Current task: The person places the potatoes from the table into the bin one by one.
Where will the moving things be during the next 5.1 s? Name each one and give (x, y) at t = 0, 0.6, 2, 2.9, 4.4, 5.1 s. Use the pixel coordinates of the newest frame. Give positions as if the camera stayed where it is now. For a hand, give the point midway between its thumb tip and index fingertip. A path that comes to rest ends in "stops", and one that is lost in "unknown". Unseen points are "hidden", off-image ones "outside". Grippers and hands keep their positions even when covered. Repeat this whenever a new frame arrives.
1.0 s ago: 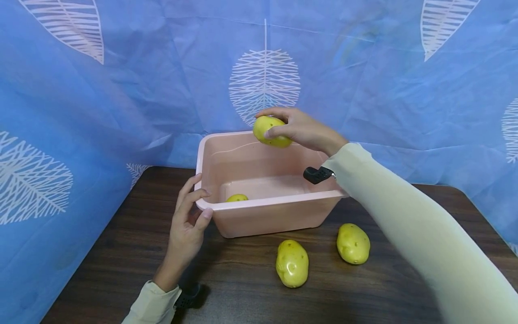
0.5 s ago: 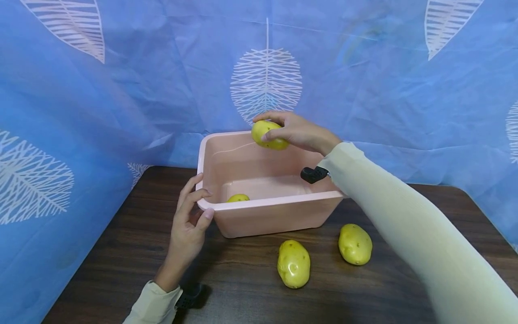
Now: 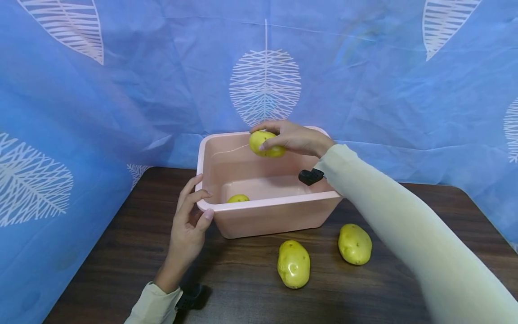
yellow potato: (267, 144) (265, 152) (242, 193) stops
right hand: (261, 140) (259, 149) (266, 153) (267, 146) (318, 140) (359, 179)

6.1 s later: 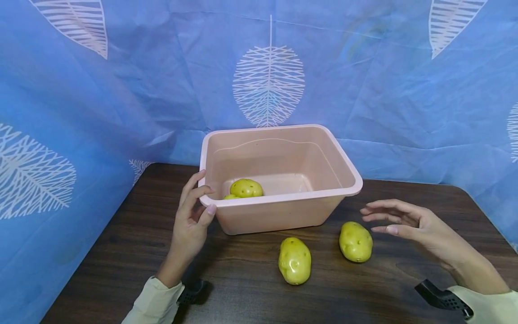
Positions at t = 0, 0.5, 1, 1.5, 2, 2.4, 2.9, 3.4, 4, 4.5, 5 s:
yellow potato: (355, 242) (355, 242) (355, 242) (355, 241) (355, 238) (356, 239) (361, 238) (368, 236) (378, 234) (385, 230) (392, 214)
right hand: (385, 214) (379, 221) (365, 224) (356, 229) (350, 234) (351, 236) (357, 234) (363, 228) (374, 226) (382, 221) (393, 203)

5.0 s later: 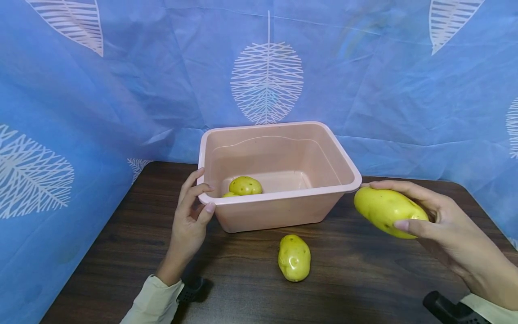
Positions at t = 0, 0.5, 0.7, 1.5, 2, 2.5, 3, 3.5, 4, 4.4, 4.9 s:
yellow potato: (391, 212) (378, 186) (370, 176) (337, 149) (321, 139) (308, 131) (295, 133) (288, 139) (287, 146) (286, 155) (272, 176)
right hand: (391, 200) (380, 175) (371, 165) (336, 140) (317, 129) (306, 121) (293, 125) (285, 134) (284, 141) (289, 147) (292, 145)

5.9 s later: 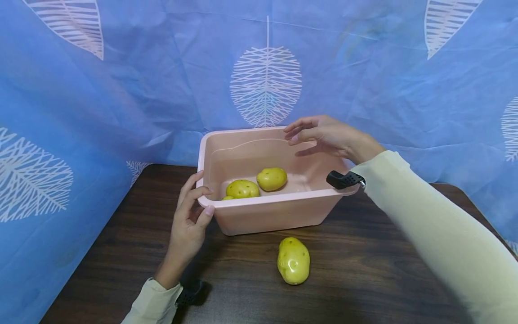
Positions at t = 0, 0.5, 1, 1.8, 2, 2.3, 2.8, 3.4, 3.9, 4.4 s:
right hand: (295, 136) (300, 139) (314, 149) (338, 186) (339, 196) (330, 220) (318, 244) (305, 253) (294, 258) (282, 267)

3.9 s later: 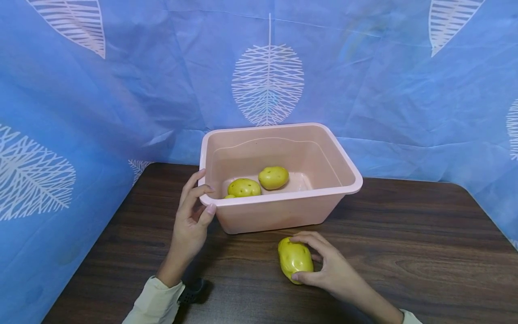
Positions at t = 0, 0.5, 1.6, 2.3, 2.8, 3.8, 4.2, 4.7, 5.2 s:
yellow potato: (295, 260) (291, 262) (293, 271) (303, 269) (321, 259) (344, 211) (340, 180) (332, 152) (312, 134)
right hand: (296, 257) (284, 266) (287, 276) (298, 271) (318, 259) (344, 204) (340, 172) (331, 145) (309, 127)

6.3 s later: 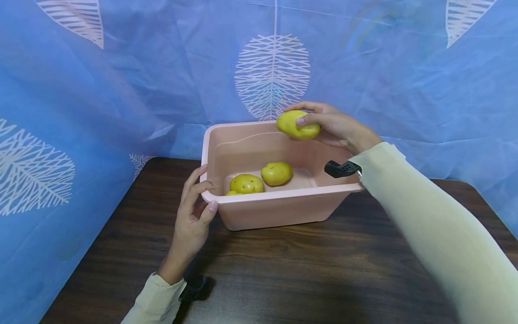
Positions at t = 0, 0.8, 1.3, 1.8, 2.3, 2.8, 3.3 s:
yellow potato: (299, 125) (307, 133) (306, 137) (307, 141) (299, 180) stops
right hand: (295, 117) (304, 125) (303, 130) (304, 135) (308, 132) stops

